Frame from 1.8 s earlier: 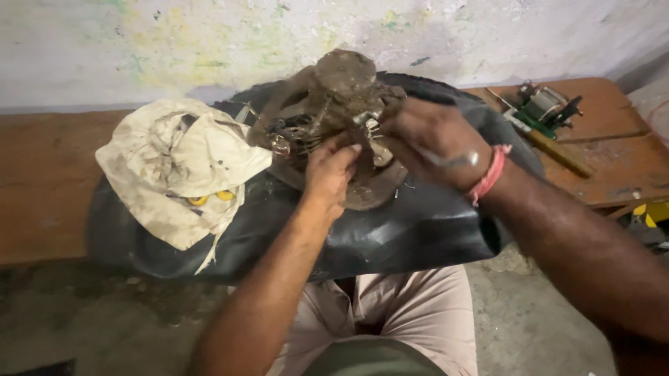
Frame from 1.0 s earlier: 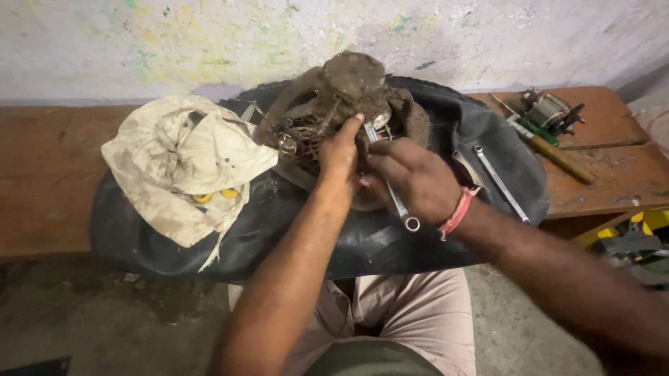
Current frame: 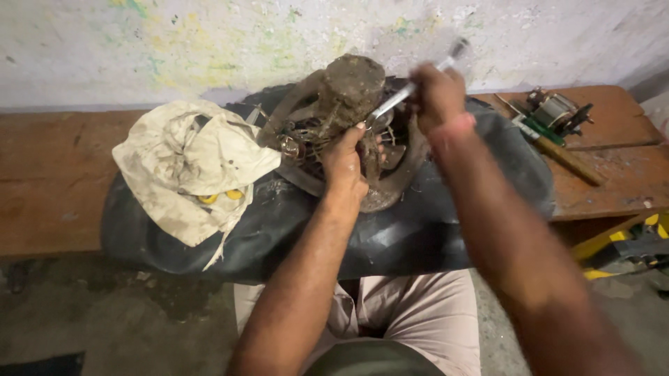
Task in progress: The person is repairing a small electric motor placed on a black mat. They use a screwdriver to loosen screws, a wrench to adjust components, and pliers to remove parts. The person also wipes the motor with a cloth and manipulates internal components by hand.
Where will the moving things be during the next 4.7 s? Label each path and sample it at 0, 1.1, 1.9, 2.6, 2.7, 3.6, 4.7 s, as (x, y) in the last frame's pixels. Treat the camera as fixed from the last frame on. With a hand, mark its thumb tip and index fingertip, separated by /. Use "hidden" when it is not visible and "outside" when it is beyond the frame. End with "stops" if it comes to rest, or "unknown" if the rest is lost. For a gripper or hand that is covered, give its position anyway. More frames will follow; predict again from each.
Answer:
silver offset ring wrench: (416, 84) (414, 170) (431, 108) (400, 180) (412, 175) (493, 125) (452, 135)
left hand: (361, 125)/(365, 125) (369, 143)/(368, 137) (372, 141)/(371, 135) (370, 142)/(364, 136) stops
right hand: (411, 64)/(417, 66) (403, 177)/(394, 168) (438, 107)/(437, 107) (400, 176)/(396, 168) (411, 172)/(404, 165) (513, 65)/(511, 74) (370, 126)/(381, 124)

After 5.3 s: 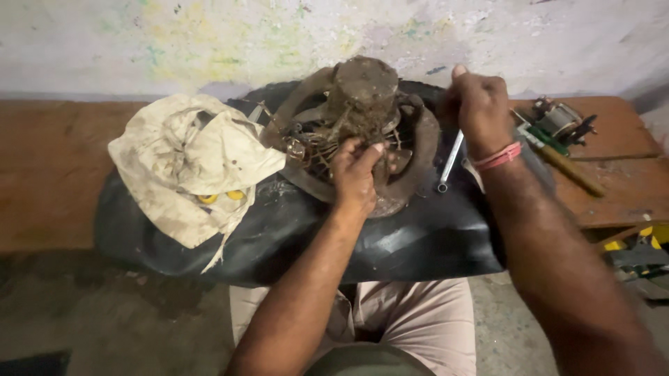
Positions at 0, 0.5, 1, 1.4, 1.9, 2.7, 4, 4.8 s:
small dark-handled brush: hidden hidden hidden hidden hidden (205, 135) (377, 139) (372, 137)
left hand: (379, 145)/(376, 138) (376, 145)/(371, 138) (372, 147)/(369, 138) (363, 148)/(366, 138) (331, 147)/(327, 134) (217, 134)/(200, 131) (307, 148)/(348, 148) (317, 152)/(346, 155)
right hand: (453, 75)/(443, 98) (384, 138)/(376, 125) (381, 145)/(384, 123) (370, 131)/(386, 123) (450, 151)/(460, 129) (434, 185)/(442, 180) (398, 163)/(394, 138) (399, 154)/(390, 135)

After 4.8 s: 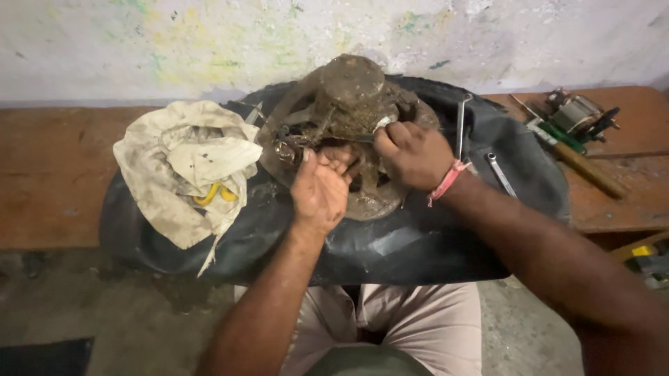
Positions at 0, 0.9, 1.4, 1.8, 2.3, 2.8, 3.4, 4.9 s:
small dark-handled brush: (366, 138) (383, 136) (376, 127) (380, 130) (408, 151) (373, 140) (393, 137) (391, 139)
left hand: (308, 154)/(337, 157) (316, 151)/(339, 154) (320, 152)/(343, 156) (321, 153)/(344, 157) (323, 152)/(345, 159) (326, 152)/(346, 158) (327, 153)/(350, 159) (331, 153)/(353, 160)
right hand: (395, 154)/(384, 135) (397, 152)/(394, 137) (393, 129)/(386, 123) (396, 139)/(388, 123) (428, 169)/(418, 146) (395, 159)/(386, 138) (407, 157)/(410, 155) (410, 156)/(400, 132)

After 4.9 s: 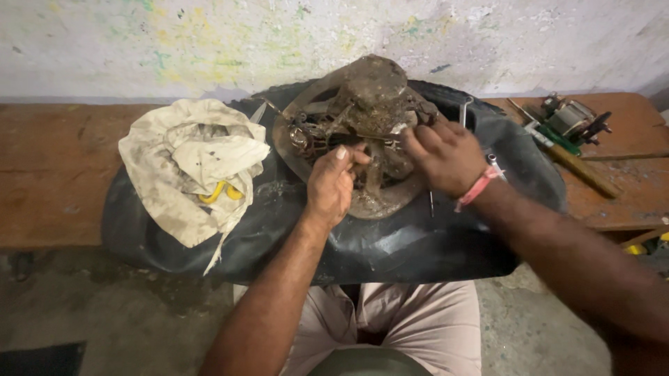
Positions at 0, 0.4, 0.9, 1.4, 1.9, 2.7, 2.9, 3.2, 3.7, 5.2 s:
small dark-handled brush: (397, 138) (391, 132) (382, 124) (395, 157) (387, 135) (394, 132) (398, 120) (404, 134) (405, 154) (366, 138)
left hand: (338, 152)/(359, 159) (339, 150)/(358, 155) (338, 152)/(359, 158) (341, 154)/(361, 159) (366, 162)/(383, 160) (358, 156)/(379, 162) (359, 157)/(379, 160) (360, 161)/(379, 164) (399, 174)/(384, 173) (364, 155)/(363, 125)
right hand: (416, 155)/(407, 132) (458, 131)/(455, 122) (404, 133)/(409, 132) (403, 174)/(410, 180) (405, 178)/(398, 140) (426, 134)/(424, 130) (423, 119)/(424, 117) (431, 148)/(433, 149) (426, 177)/(414, 169) (367, 196)/(398, 126)

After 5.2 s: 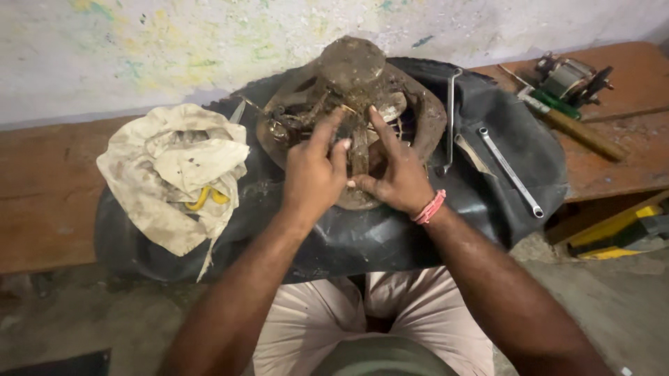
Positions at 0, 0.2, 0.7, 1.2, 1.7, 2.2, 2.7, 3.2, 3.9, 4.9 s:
small dark-handled brush: (343, 125) (347, 132) (345, 128) (341, 135) (343, 136) (347, 122) (345, 135) (464, 139) (459, 137) (385, 128)
left hand: (344, 143)/(339, 111) (360, 157)/(359, 126) (348, 142)/(347, 114) (350, 154)/(350, 127) (338, 135)/(338, 123) (346, 133)/(341, 129) (338, 161)/(339, 138) (359, 126)/(345, 115) (360, 103)/(353, 97) (351, 135)/(356, 131)
right hand: (354, 184)/(378, 108) (357, 180)/(378, 107) (352, 185)/(379, 109) (351, 183)/(378, 106) (352, 183)/(377, 106) (350, 186)/(379, 107) (376, 161)/(394, 117) (450, 139)/(440, 143) (444, 142)/(435, 144) (404, 146)/(393, 130)

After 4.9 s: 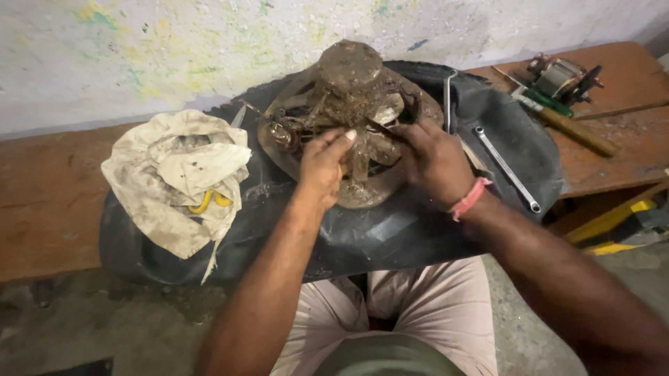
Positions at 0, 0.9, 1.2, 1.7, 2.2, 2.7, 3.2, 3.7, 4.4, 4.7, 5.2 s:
small dark-handled brush: (385, 129) (382, 117) (374, 132) (391, 126) (376, 125) (403, 122) (382, 119) (370, 116) (380, 128) (384, 133) (390, 133)
left hand: (351, 137)/(356, 134) (357, 134)/(361, 127) (358, 135)/(361, 128) (363, 129)/(363, 127) (366, 130)/(364, 131) (377, 129)/(364, 134) (376, 125)/(368, 133) stops
right hand: (403, 147)/(393, 131) (393, 139)/(401, 128) (384, 152)/(384, 130) (402, 138)/(399, 123) (379, 148)/(389, 134) (408, 139)/(413, 140) (388, 134)/(398, 142) (382, 137)/(389, 138) (392, 144)/(402, 144) (394, 148)/(404, 147) (398, 145)/(407, 143)

